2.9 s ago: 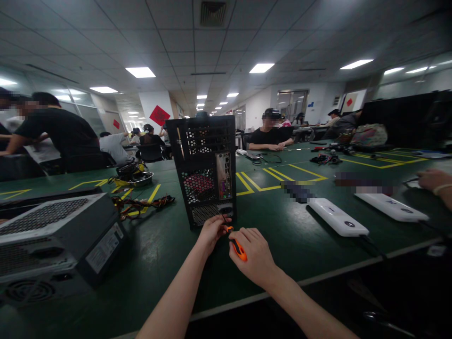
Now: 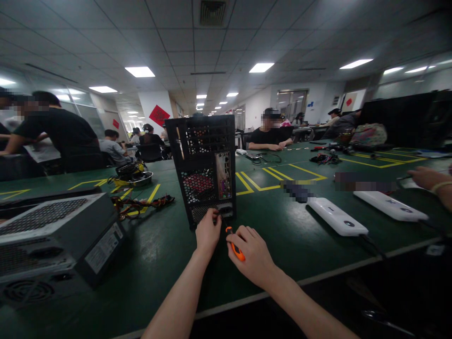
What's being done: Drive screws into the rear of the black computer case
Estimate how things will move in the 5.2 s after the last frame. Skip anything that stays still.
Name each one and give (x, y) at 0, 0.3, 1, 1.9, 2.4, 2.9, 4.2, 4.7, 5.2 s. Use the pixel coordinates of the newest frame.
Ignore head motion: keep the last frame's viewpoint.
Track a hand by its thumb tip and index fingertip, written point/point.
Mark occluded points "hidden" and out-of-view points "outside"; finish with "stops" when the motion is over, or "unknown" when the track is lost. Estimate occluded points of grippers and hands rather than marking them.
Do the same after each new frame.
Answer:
left hand: (220, 217)/(219, 214) (219, 216)/(219, 215) (220, 216)/(221, 216) (223, 220)/(227, 220) stops

